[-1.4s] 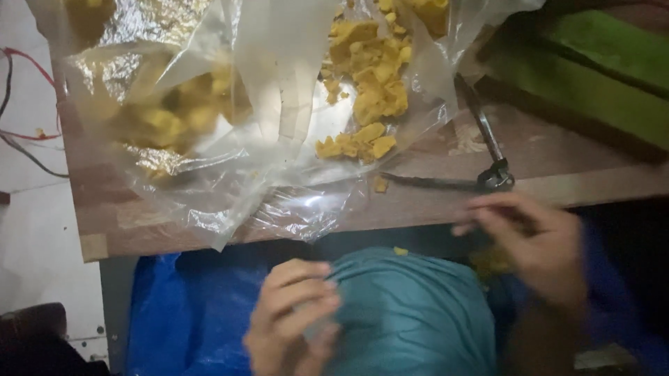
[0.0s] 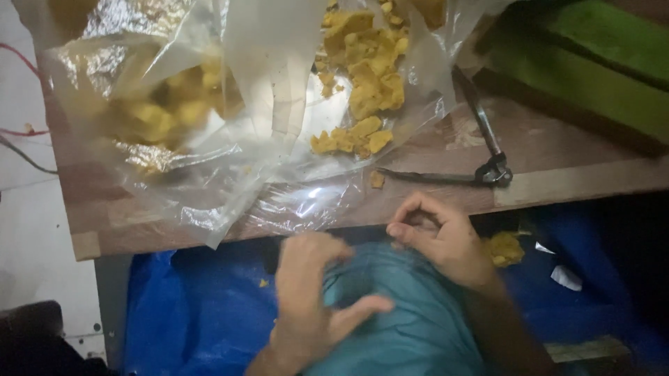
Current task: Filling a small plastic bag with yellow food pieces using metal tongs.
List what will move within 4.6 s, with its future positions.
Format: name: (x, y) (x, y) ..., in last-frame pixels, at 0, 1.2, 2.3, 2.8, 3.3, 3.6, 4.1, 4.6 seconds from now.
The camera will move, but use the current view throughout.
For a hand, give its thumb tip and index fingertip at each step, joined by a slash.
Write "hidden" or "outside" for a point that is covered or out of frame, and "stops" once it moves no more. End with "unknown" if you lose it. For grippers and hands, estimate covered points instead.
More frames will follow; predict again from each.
metal tongs: (467, 154) (467, 154) (467, 154) (467, 154) (460, 151) (488, 179) (420, 128) (490, 169)
small clear plastic bag: (308, 205) (306, 255) (333, 264) (339, 267) (309, 232) (296, 229) stops
yellow food piece: (376, 94) (376, 94) (376, 94) (376, 94) (376, 94) (376, 94) (365, 98) (413, 145)
left hand: (391, 295)/(348, 253) (363, 239)/(362, 235) (389, 297)/(402, 224) (391, 265)/(381, 232) (348, 239)/(312, 205) (345, 231)/(305, 194) (340, 230)/(298, 196) (355, 223)/(321, 179)
right hand: (392, 237)/(394, 229) (390, 276)/(371, 264) (401, 298)/(369, 281) (456, 284)/(448, 264) (431, 191)/(490, 127) (482, 219)/(523, 151) (424, 148)/(442, 143) (516, 198)/(516, 171)

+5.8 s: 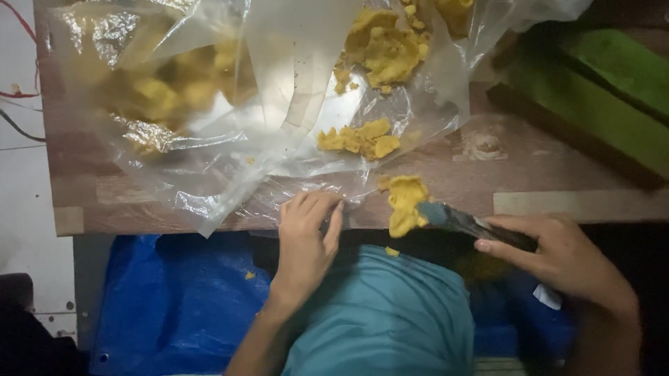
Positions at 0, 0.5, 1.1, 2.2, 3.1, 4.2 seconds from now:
metal tongs: (470, 225) (480, 220) (452, 247) (497, 222) (462, 144) (431, 180)
small clear plastic bag: (305, 214) (312, 212) (308, 216) (316, 227) (320, 215) (340, 221)
yellow food piece: (406, 204) (423, 195) (392, 238) (433, 196) (361, 99) (361, 99)
left hand: (340, 212)/(342, 203) (371, 200)/(358, 194) (357, 214)/(360, 203) (359, 228)/(361, 214) (359, 216)/(357, 207) (412, 276)/(400, 194)
right hand: (488, 252)/(486, 229) (497, 246)/(494, 227) (476, 269)/(463, 250) (520, 254)/(522, 234) (459, 191)/(482, 143) (405, 229)/(417, 199)

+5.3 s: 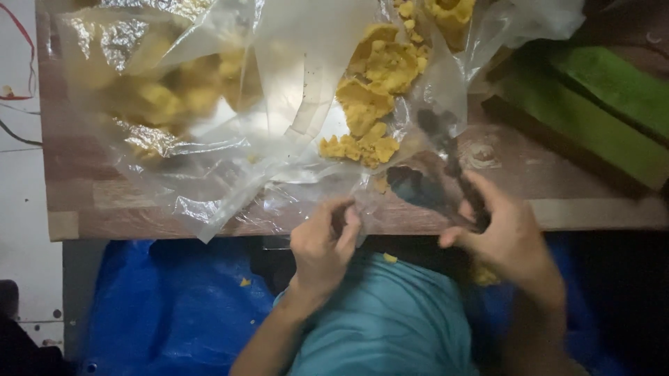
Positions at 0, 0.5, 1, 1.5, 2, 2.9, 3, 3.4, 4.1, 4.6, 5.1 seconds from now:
metal tongs: (441, 183) (440, 139) (409, 121) (406, 125) (473, 227) (436, 235) (436, 236) (441, 237) (419, 224) (426, 237) (419, 238)
small clear plastic bag: (314, 222) (311, 222) (311, 221) (310, 221) (315, 221) (342, 212) (339, 214) (344, 201) (358, 195) (355, 204) (335, 206)
yellow food piece: (364, 106) (364, 106) (352, 114) (355, 126) (411, 221) (390, 210) (378, 209) (388, 200) (384, 183) (377, 201) (344, 198)
left hand: (351, 213)/(349, 201) (341, 211)/(340, 199) (351, 208)/(339, 200) (351, 212)/(341, 205) (365, 213)/(359, 204) (399, 227)/(402, 213) (405, 230)/(411, 222) (392, 236)/(398, 224) (393, 246)/(388, 233) (389, 232)/(387, 176) (379, 212)/(377, 181)
right hand: (432, 242)/(453, 177) (446, 167)/(479, 169) (422, 140)/(440, 151) (420, 148)/(436, 155) (497, 250)/(497, 252) (447, 264)/(452, 268) (446, 263)/(449, 268) (445, 261)/(443, 258) (426, 245)/(417, 248) (434, 263)/(432, 253) (427, 260)/(441, 260)

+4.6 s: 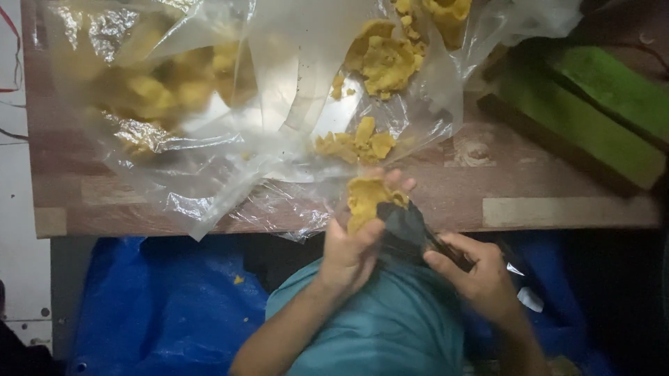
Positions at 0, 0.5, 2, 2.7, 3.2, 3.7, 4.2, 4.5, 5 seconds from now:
metal tongs: (420, 236) (413, 237) (455, 118) (443, 224) (442, 228) (439, 228) (440, 225) (436, 227) (446, 229)
small clear plastic bag: (350, 204) (329, 205) (304, 211) (297, 217) (300, 246) (306, 257) (306, 268) (307, 254) (309, 216)
yellow food piece: (371, 201) (338, 197) (274, 199) (276, 216) (286, 252) (298, 263) (305, 268) (310, 249) (308, 215)
yellow food piece: (388, 65) (388, 65) (408, 92) (391, 207) (385, 210) (382, 204) (385, 205) (380, 202) (387, 210)
left hand: (384, 232)/(381, 175) (374, 211)/(371, 179) (312, 219)/(319, 179) (337, 229)/(322, 185) (365, 235)/(331, 196) (374, 238)/(340, 203) (372, 235)/(331, 205) (367, 235)/(337, 205) (356, 226)/(324, 174)
right hand: (429, 261)/(426, 251) (421, 259)/(435, 259) (469, 148)/(470, 168) (459, 248)/(464, 270) (457, 250)/(461, 273) (451, 252)/(449, 263) (455, 247)/(454, 262) (444, 251)/(441, 261) (461, 255)/(461, 264)

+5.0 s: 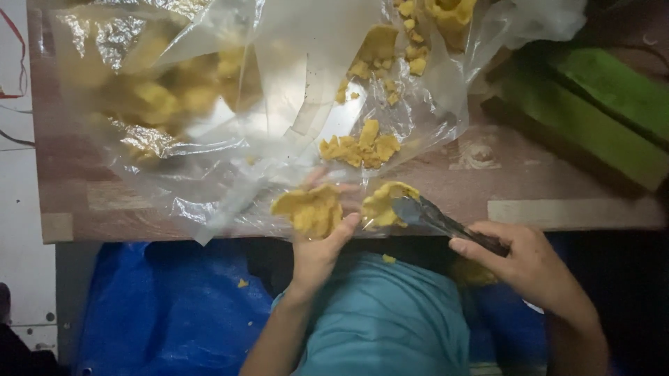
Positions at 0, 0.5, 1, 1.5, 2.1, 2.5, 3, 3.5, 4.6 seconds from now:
metal tongs: (444, 223) (434, 234) (410, 229) (408, 238) (500, 214) (430, 57) (432, 82) (428, 102) (438, 214)
small clear plastic bag: (308, 211) (311, 211) (318, 217) (317, 212) (307, 204) (299, 209) (294, 210) (289, 208) (327, 208)
yellow food piece: (307, 210) (310, 210) (311, 221) (306, 208) (283, 200) (274, 207) (270, 208) (265, 208) (290, 204)
yellow food piece: (386, 205) (384, 213) (360, 201) (351, 211) (313, 197) (304, 204) (300, 203) (295, 203) hidden
yellow food piece: (378, 44) (378, 44) (378, 44) (378, 44) (378, 44) (378, 44) (378, 44) (367, 76) (346, 204)
left hand: (355, 221)/(323, 170) (345, 225)/(315, 171) (380, 230)/(364, 197) (375, 232)/(375, 208) (327, 216)/(338, 198) (303, 225)/(316, 177) (305, 223)/(321, 181) (305, 224)/(318, 221) (343, 217)/(350, 213)
right hand: (460, 250)/(460, 258) (449, 255)/(452, 273) (426, 251)/(431, 271) (427, 258)/(433, 261) (516, 256)/(531, 230) (415, 72)/(463, 72) (425, 94)/(461, 83) (438, 120)/(466, 129) (461, 248)/(479, 233)

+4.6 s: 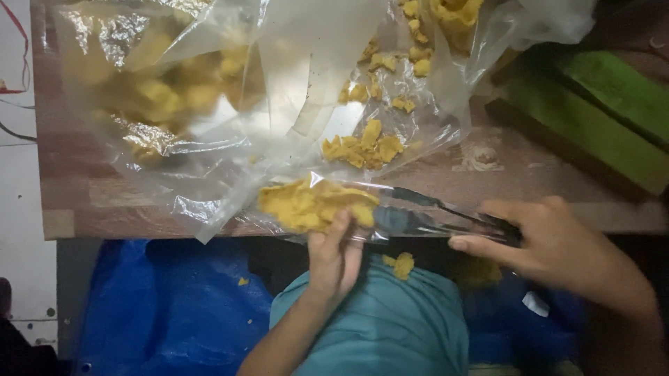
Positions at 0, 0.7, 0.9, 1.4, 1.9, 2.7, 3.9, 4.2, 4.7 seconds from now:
metal tongs: (441, 217) (506, 176) (464, 122) (399, 86) (411, 94) (430, 107) (449, 231) (433, 229) (430, 230)
small clear plastic bag: (329, 209) (297, 206) (298, 210) (286, 214) (308, 221) (317, 220) (332, 223) (339, 220) (329, 213)
yellow food piece: (350, 206) (299, 203) (304, 206) (295, 213) (323, 232) (329, 226) (348, 228) (355, 228) hidden
yellow food piece: hidden hidden hidden hidden hidden (390, 75) (416, 211) (386, 204) (347, 201)
left hand: (345, 218)/(353, 214) (330, 218)/(340, 189) (319, 231)/(329, 185) (307, 232)/(295, 185) (329, 244)/(316, 202) (303, 231)/(325, 207) (340, 237)/(349, 225) (360, 236)/(362, 220) (339, 227)/(348, 211)
right hand: (464, 252)/(482, 237) (510, 216)/(545, 187) (454, 147)/(503, 97) (377, 102)/(419, 79) (365, 89)/(378, 88) (420, 125)/(454, 74) (480, 254)/(473, 241) (446, 254)/(450, 233) (449, 259)/(448, 238)

